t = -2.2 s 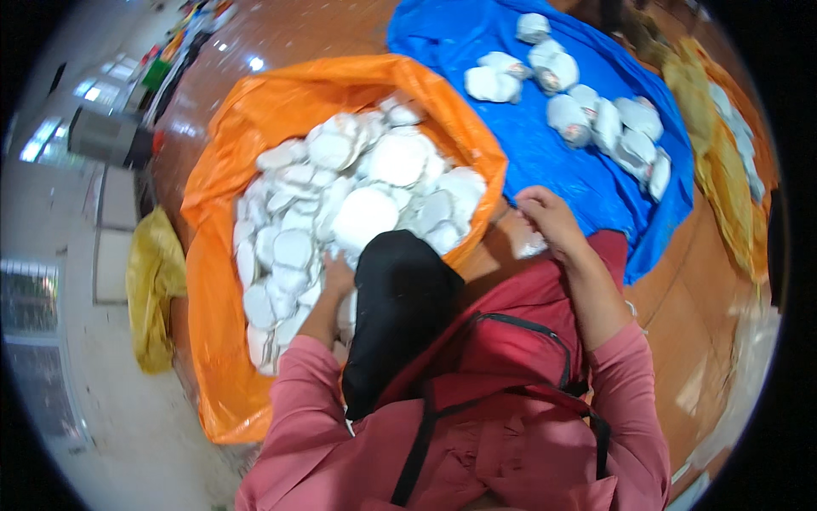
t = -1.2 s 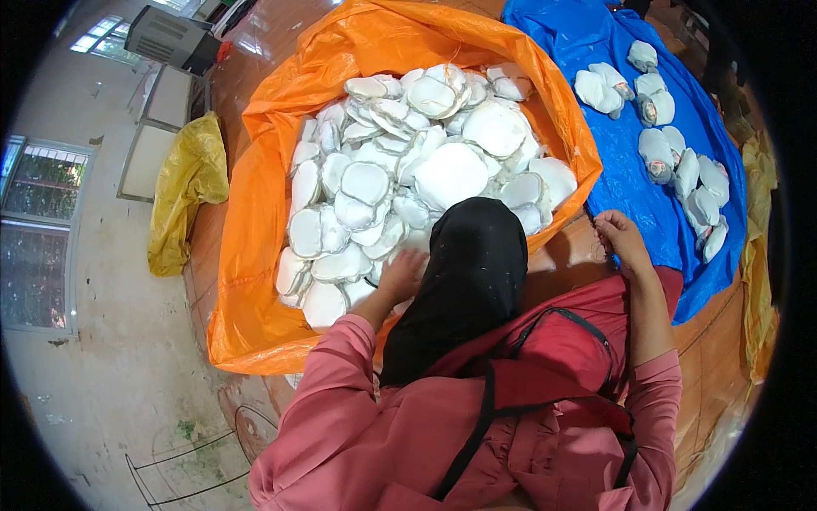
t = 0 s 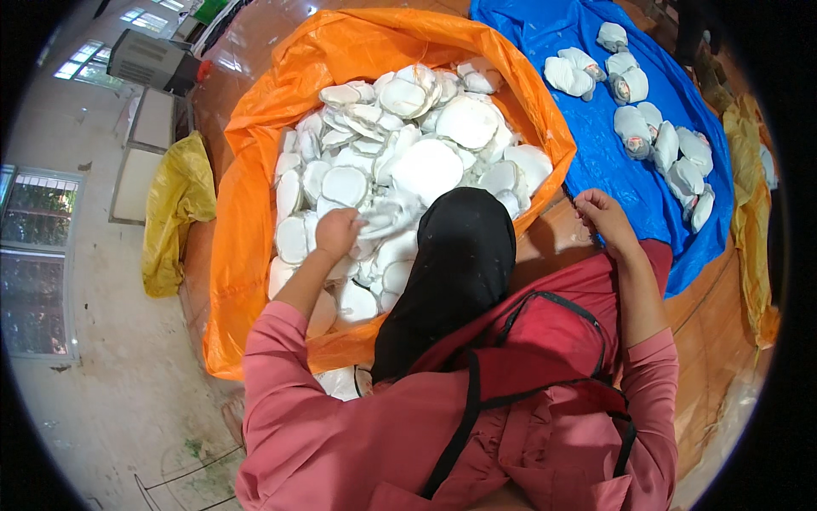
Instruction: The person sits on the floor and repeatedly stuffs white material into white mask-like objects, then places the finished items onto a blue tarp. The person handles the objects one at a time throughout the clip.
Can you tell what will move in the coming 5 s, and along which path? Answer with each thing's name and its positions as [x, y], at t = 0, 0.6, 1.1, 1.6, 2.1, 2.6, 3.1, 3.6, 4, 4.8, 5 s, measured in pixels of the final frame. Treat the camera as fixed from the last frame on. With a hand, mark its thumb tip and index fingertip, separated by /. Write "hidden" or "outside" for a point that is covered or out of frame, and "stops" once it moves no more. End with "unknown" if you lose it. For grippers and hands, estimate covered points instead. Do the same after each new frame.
white mask-like fabric shell: [386, 220] [432, 105] [549, 149] [556, 155] [536, 158] [538, 164] [540, 172] [558, 196] [558, 197] [547, 194] [553, 189]
left hand: [363, 223]/[355, 222] [408, 115]/[408, 113] [543, 162]/[532, 170] [570, 206]/[570, 195] [537, 151]/[510, 119] [536, 155]/[507, 129] [541, 163]/[517, 134] [558, 189]/[545, 151] [557, 193]/[545, 149] [551, 195]/[538, 148] [559, 191]/[551, 145]
right hand: [578, 201]/[576, 204] [568, 196]/[566, 194] [584, 177]/[585, 150] [574, 172]/[565, 163] [580, 176]/[574, 181] [587, 170]/[576, 155] [574, 187]/[573, 183] [585, 173]/[586, 155] [576, 170]/[581, 154] [569, 185]/[557, 181] [576, 181]/[579, 173]

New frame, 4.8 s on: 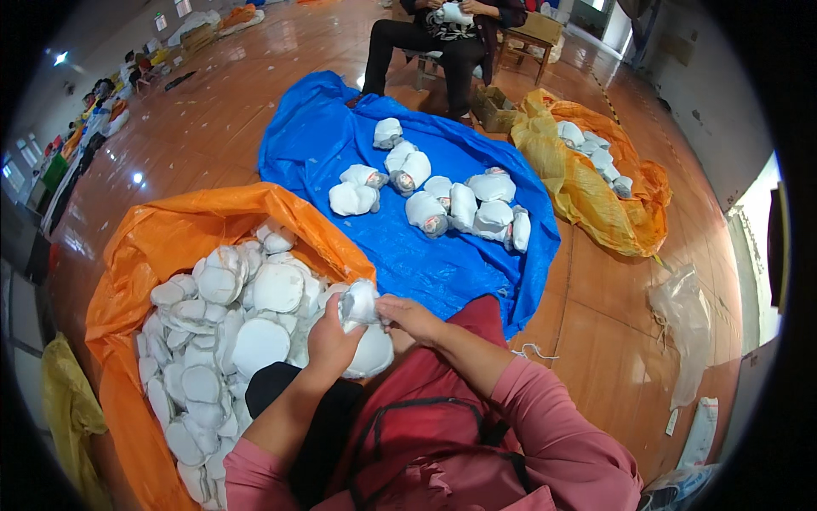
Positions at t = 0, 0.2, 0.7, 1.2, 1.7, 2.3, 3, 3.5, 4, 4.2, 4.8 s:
white mask-like fabric shell: [363, 327] [365, 320] [369, 320] [372, 319] [370, 320] [367, 316] [371, 315] [366, 316] [365, 317] [365, 321] [346, 295]
left hand: [364, 328]/[337, 294] [369, 322]/[345, 287] [371, 323]/[346, 290] [369, 315]/[344, 289] [369, 317]/[344, 286] [367, 319]/[343, 284] [372, 318]/[345, 284] [368, 321]/[344, 283] [362, 313]/[333, 283] [365, 320]/[340, 285] [331, 290]/[312, 276]
right hand: [378, 308]/[367, 310] [383, 300]/[383, 291] [385, 302]/[379, 297] [391, 292]/[391, 287] [389, 299]/[385, 287] [377, 316]/[368, 305] [388, 292]/[388, 291] [378, 314]/[372, 308] [382, 303]/[381, 294] [378, 309]/[375, 302] [400, 279]/[394, 274]

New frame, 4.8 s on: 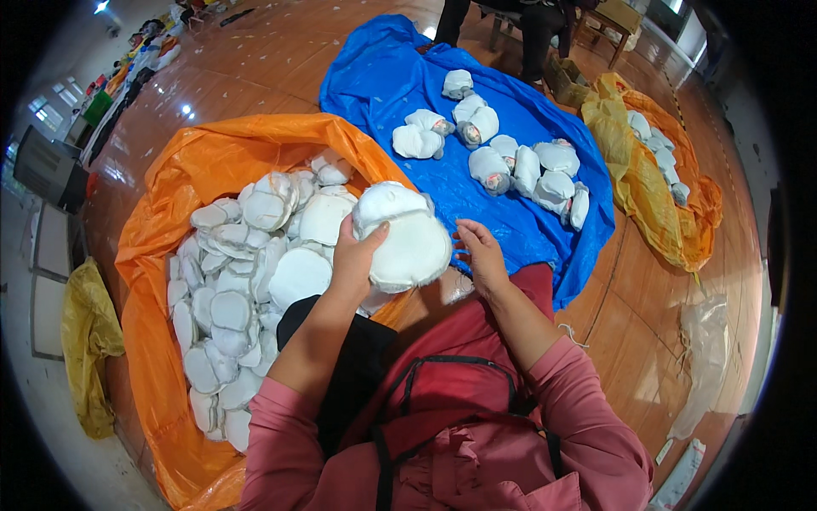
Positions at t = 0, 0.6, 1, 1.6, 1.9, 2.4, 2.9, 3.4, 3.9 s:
white mask-like fabric shell: [402, 235] [426, 234] [429, 234] [426, 234] [429, 235] [432, 230] [438, 228] [437, 225] [422, 238]
left hand: [389, 227]/[369, 210] [402, 229]/[395, 203] [407, 236]/[397, 203] [393, 236]/[391, 209] [385, 237]/[383, 216] [393, 239]/[387, 234] [405, 244]/[401, 238] [407, 252]/[419, 223] [394, 225]/[408, 213]
right hand: [459, 228]/[453, 223] [448, 231]/[435, 229] [445, 234]/[428, 233] [449, 232]/[441, 228] [452, 238]/[451, 225] [460, 231]/[460, 218] [465, 227]/[462, 214] [464, 230]/[464, 212] [437, 251]/[430, 227]

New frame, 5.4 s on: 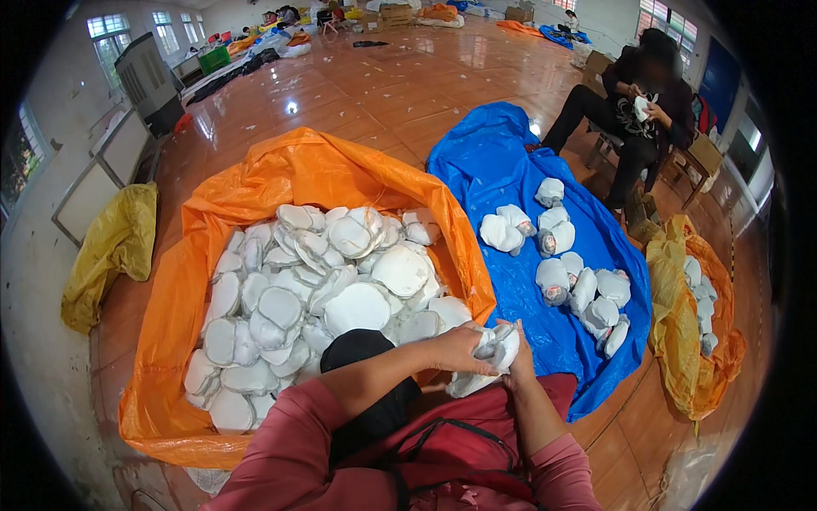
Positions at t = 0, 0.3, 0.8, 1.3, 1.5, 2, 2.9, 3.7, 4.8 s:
white mask-like fabric shell: [490, 355] [485, 366] [485, 366] [472, 357] [467, 373] [464, 382] [457, 369] [455, 370] [462, 374]
left hand: [491, 376]/[489, 348] [476, 389]/[472, 365] [455, 393]/[452, 379] [455, 356]/[456, 351] [459, 365]/[464, 361] [473, 367]/[479, 368] [467, 333]/[468, 342] [459, 345]/[462, 351] [465, 344]/[472, 346]
right hand: [520, 322]/[495, 322] [508, 326]/[493, 328] [502, 329]/[493, 331] [503, 327]/[502, 321] [487, 341]/[483, 330] [477, 340]/[470, 339] [472, 344]/[472, 331] [476, 341]/[476, 338] [484, 333]/[471, 328]

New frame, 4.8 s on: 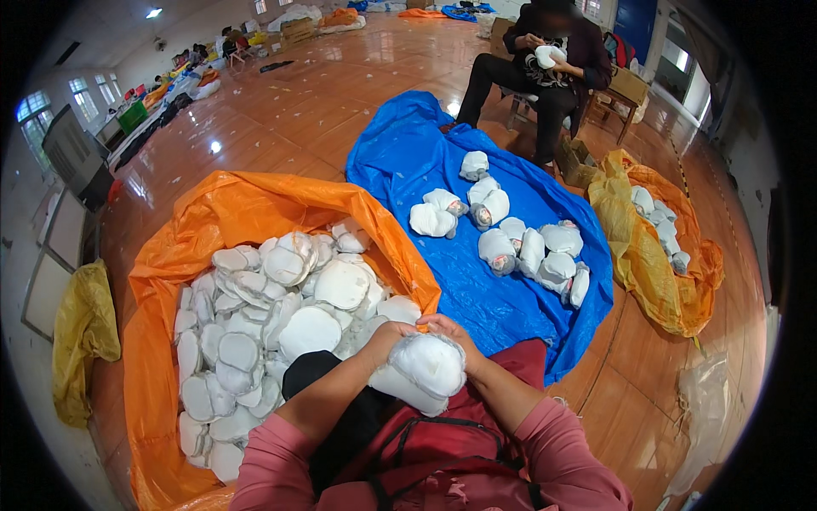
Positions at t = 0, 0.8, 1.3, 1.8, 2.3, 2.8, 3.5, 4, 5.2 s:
white mask-like fabric shell: [423, 370] [411, 332] [429, 333] [430, 337] [436, 352] [434, 348] [441, 367] stops
left hand: [417, 341]/[425, 340] [403, 322]/[409, 315] [425, 329]/[418, 313] [429, 336]/[425, 320] [429, 365]/[433, 343] [429, 366]/[432, 348] [428, 381]/[434, 374] [430, 381]/[435, 379] [431, 380]/[439, 372]
right hand: [431, 326]/[417, 324] [448, 318]/[439, 310] [451, 312]/[437, 303] [450, 312]/[432, 307] [448, 318]/[429, 313] [445, 314]/[428, 315] [444, 318]/[428, 318] [442, 318]/[428, 317] [446, 313]/[432, 311]

